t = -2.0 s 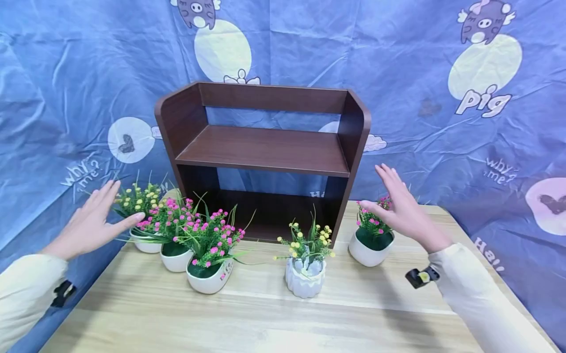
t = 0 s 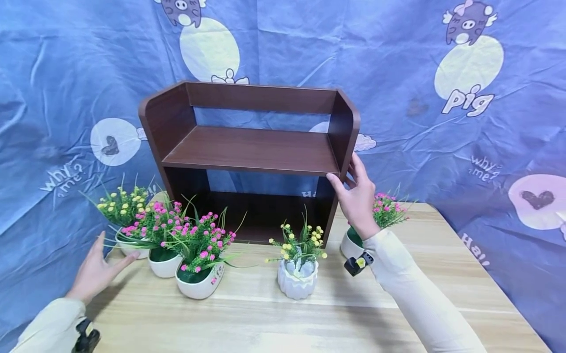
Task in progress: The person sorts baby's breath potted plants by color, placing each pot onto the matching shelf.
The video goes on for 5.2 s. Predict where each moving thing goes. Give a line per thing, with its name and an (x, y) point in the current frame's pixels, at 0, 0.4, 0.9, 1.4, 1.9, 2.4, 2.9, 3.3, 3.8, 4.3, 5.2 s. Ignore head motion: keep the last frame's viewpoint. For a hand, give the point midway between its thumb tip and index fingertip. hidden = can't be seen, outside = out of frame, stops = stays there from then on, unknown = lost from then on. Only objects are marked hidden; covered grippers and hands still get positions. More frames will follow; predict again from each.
yellow flowers in smooth white oval pot: (131, 228) (131, 228) (131, 228) (130, 229) (128, 229) (116, 231) (104, 221) (97, 209) (84, 197) (74, 184) (109, 173)
left hand: (117, 242) (124, 240) (131, 240) (131, 240) (130, 241) (116, 245) (105, 235) (98, 223) (85, 210) (78, 198) (110, 192)

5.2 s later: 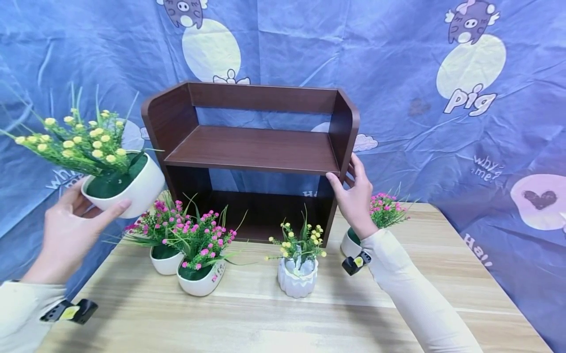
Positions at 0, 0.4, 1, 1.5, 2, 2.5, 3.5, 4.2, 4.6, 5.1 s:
yellow flowers in smooth white oval pot: (111, 172) (124, 164) (157, 147) (176, 132) (191, 118) (197, 117) stops
left hand: (112, 190) (130, 185) (163, 164) (180, 142) (195, 125) (200, 125) stops

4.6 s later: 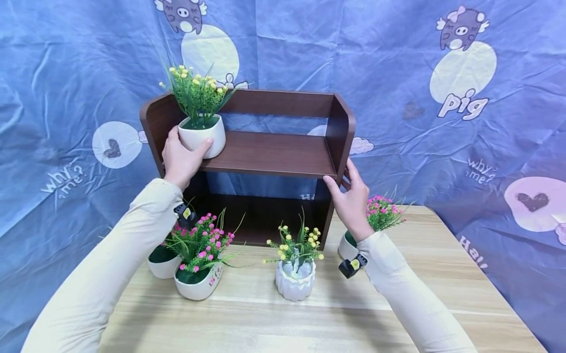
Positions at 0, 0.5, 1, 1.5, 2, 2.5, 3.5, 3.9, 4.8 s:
left hand: (197, 131) (197, 131) (201, 138) (235, 184) (263, 221) (277, 247) (288, 271) (291, 274) (293, 276)

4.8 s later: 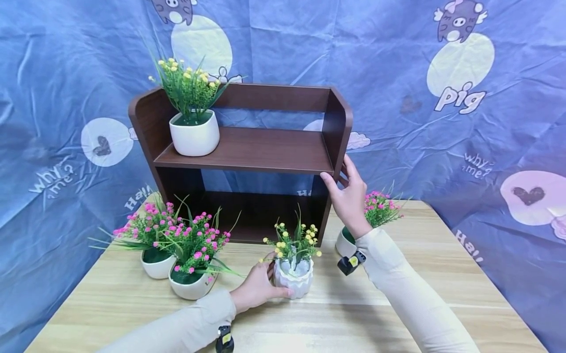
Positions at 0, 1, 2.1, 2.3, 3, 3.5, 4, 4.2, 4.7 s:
yellow flowers in ribbed white pot: (294, 263) (291, 256) (285, 229) (282, 220) (273, 192) (266, 167) (257, 143) (256, 130) (255, 112)
left hand: (290, 274) (287, 266) (285, 243) (281, 236) (273, 207) (267, 184) (256, 159) (255, 144) (256, 123)

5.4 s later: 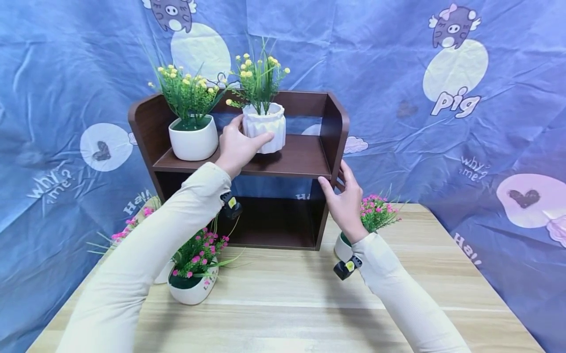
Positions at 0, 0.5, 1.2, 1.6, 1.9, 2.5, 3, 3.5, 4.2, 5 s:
yellow flowers in ribbed white pot: (263, 112) (271, 114) (275, 118) stops
left hand: (264, 120) (272, 123) (277, 127) (277, 130) (277, 129) (275, 130) (265, 129) (248, 131) (231, 152) (198, 187)

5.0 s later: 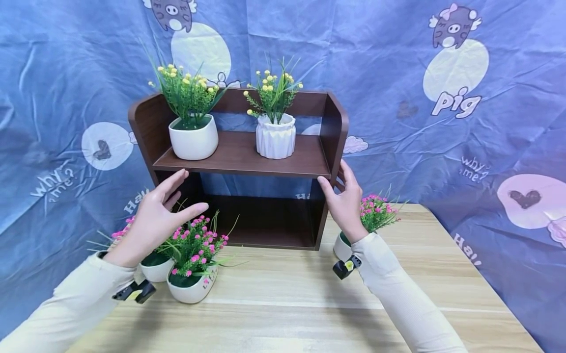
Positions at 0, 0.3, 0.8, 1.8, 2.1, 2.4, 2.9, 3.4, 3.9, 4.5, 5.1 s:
left hand: (197, 186) (193, 202) (167, 216) (149, 248) (147, 252) (140, 253) (152, 267) (175, 274) (185, 276) (190, 274) (195, 276)

